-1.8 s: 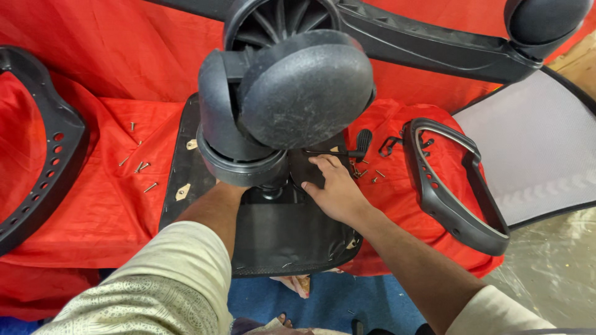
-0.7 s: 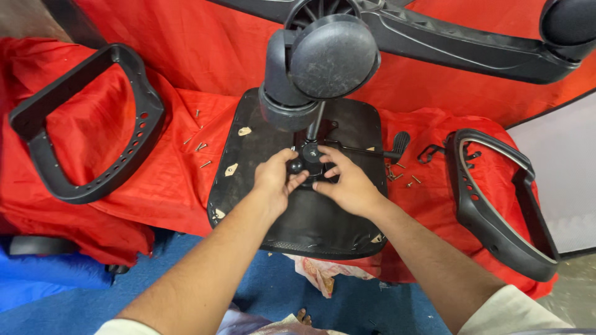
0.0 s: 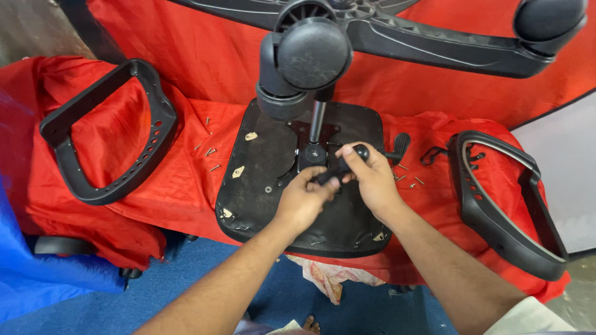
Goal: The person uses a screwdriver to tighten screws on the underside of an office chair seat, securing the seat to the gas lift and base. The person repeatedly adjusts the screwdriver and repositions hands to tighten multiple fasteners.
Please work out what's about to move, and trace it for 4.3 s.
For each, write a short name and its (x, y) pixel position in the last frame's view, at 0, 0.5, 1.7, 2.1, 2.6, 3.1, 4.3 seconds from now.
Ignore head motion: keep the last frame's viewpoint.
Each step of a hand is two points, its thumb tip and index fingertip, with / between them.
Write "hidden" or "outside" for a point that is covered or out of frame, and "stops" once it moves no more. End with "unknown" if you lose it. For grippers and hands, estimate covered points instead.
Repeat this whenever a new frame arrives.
black-handled screwdriver: (333, 171) (382, 170) (380, 216) (367, 215) (359, 214) (352, 199) (352, 199)
left hand: (338, 180)/(331, 174) (319, 207)/(316, 185) (271, 190)/(266, 174) (271, 196)/(267, 180) (272, 191)/(269, 176) (271, 189)/(269, 177) (268, 188)/(269, 176)
right hand: (346, 147)/(338, 153) (380, 140)/(385, 145) (350, 195)/(356, 186) (339, 199)/(344, 193) (331, 199)/(336, 194) (331, 198)/(337, 189) (331, 196)/(337, 186)

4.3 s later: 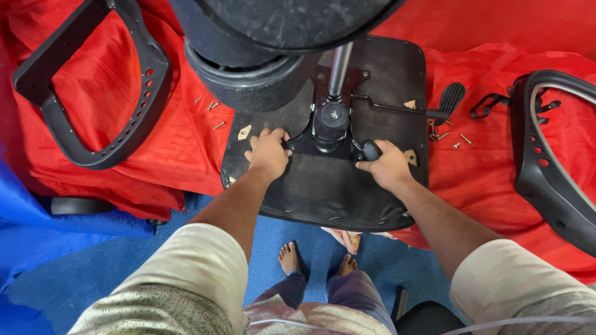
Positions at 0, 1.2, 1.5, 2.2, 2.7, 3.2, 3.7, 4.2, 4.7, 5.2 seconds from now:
black-handled screwdriver: (382, 170) (392, 179) (393, 180) (397, 178) (405, 156) (414, 144) (410, 142) (408, 149) (398, 156) (382, 154)
small silver screw: hidden hidden hidden hidden hidden (440, 143) (436, 146) (437, 131) (421, 131) hidden
left hand: (286, 155)/(287, 142) (282, 157)/(287, 145) (280, 158)/(280, 146) (409, 161)/(396, 146) (411, 162)/(412, 148) (420, 122)/(421, 148) (415, 128)/(421, 142) (419, 131)/(419, 140) (401, 144)/(398, 138) (380, 143)/(380, 139)
right hand: (358, 167)/(365, 155) (361, 164)/(365, 156) (363, 166)/(367, 155) (410, 137)/(403, 139) (444, 132)/(437, 133) (450, 140)/(443, 134) (440, 149)/(440, 145) (438, 128)/(440, 128) (420, 131)/(415, 129) (403, 134)/(393, 134)

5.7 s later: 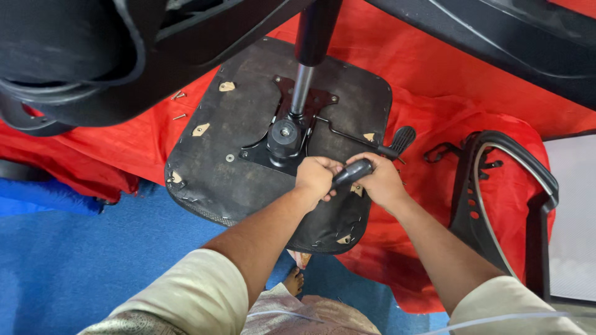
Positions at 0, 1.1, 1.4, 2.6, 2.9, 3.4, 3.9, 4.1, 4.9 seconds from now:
black-handled screwdriver: (337, 180) (357, 148) (360, 141) (338, 137) (338, 136) (331, 140) (318, 143) (317, 142) (323, 144)
left hand: (338, 166)/(343, 168) (307, 171)/(308, 168) (305, 169)/(305, 167) (312, 176)/(308, 168) (312, 175)/(309, 172) (311, 177)/(309, 171) (306, 177)/(310, 172) stops
right hand: (354, 178)/(346, 164) (365, 127)/(371, 124) (369, 122)/(378, 115) (346, 122)/(356, 111) (343, 121)/(355, 110) (327, 130)/(350, 107) (315, 136)/(321, 113) (317, 136)/(324, 116) (320, 138)/(335, 114)

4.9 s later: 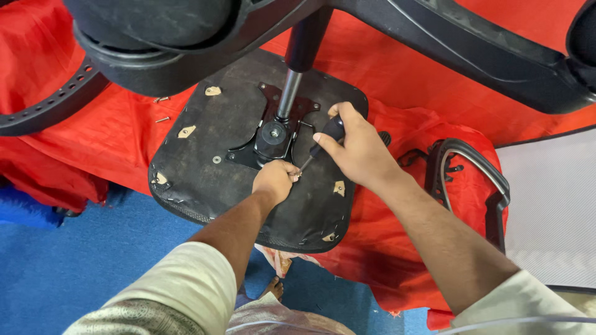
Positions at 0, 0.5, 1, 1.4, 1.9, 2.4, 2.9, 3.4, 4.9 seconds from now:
black-handled screwdriver: (320, 144) (319, 147) (319, 146) (317, 152) (315, 154) (312, 156) (312, 156) (312, 157) (317, 153)
right hand: (318, 138)/(331, 118) (319, 132)/(331, 121) (322, 126)/(331, 114) (316, 134)/(324, 127) (314, 137)/(324, 134) (309, 142)/(319, 138) (310, 142)/(321, 138) (312, 146)/(318, 136) (320, 137)/(329, 140)

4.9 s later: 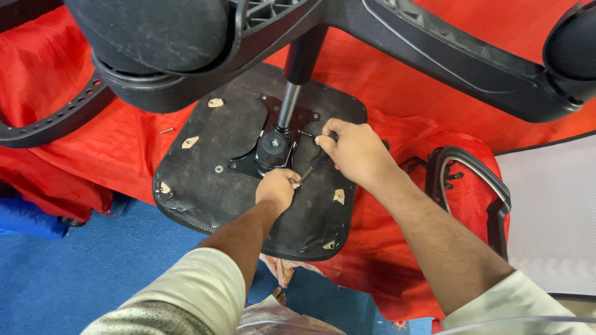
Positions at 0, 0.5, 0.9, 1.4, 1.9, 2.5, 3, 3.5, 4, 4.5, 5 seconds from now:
black-handled screwdriver: (319, 159) (321, 161) (320, 162) (317, 160) (317, 160) (317, 162) (315, 166) (310, 164) (301, 161) (303, 169) (303, 168)
small silver screw: (298, 183) (297, 186) (297, 186) (297, 185) (297, 186) (297, 188) (295, 186) (292, 190) (289, 192) stops
left hand: (294, 186)/(299, 183) (300, 191)/(296, 185) (292, 187)/(296, 184) (298, 193)/(295, 184) (295, 187)/(296, 185) (295, 189)/(297, 186) (292, 191)/(296, 188) (290, 193)/(294, 189) stops
right hand: (321, 143)/(330, 146) (329, 149)/(333, 144) (324, 157)/(329, 139) (323, 148)/(328, 136) (322, 149)/(327, 138) (318, 150)/(329, 151) (317, 152)/(328, 149) (309, 152)/(323, 144) (299, 156)/(309, 151) (304, 160)/(316, 156) (298, 162)/(307, 154)

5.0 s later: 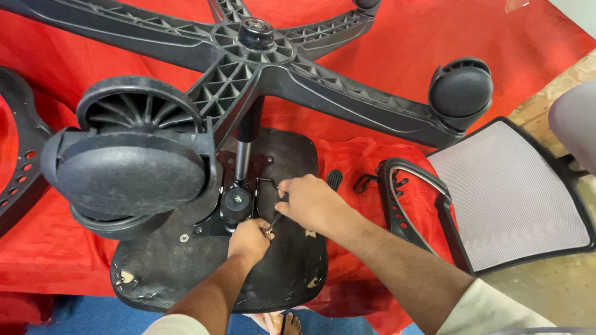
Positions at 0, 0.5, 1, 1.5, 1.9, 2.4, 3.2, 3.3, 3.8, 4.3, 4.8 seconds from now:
right hand: (274, 205)/(281, 195) (281, 208)/(288, 190) (286, 206)/(287, 190) (290, 200)/(295, 187) (290, 200)/(292, 182) (289, 203)/(286, 183) (282, 204)/(290, 189) (280, 202)/(295, 195) (284, 204)/(297, 195) (285, 201)/(295, 191) (286, 205)/(293, 186)

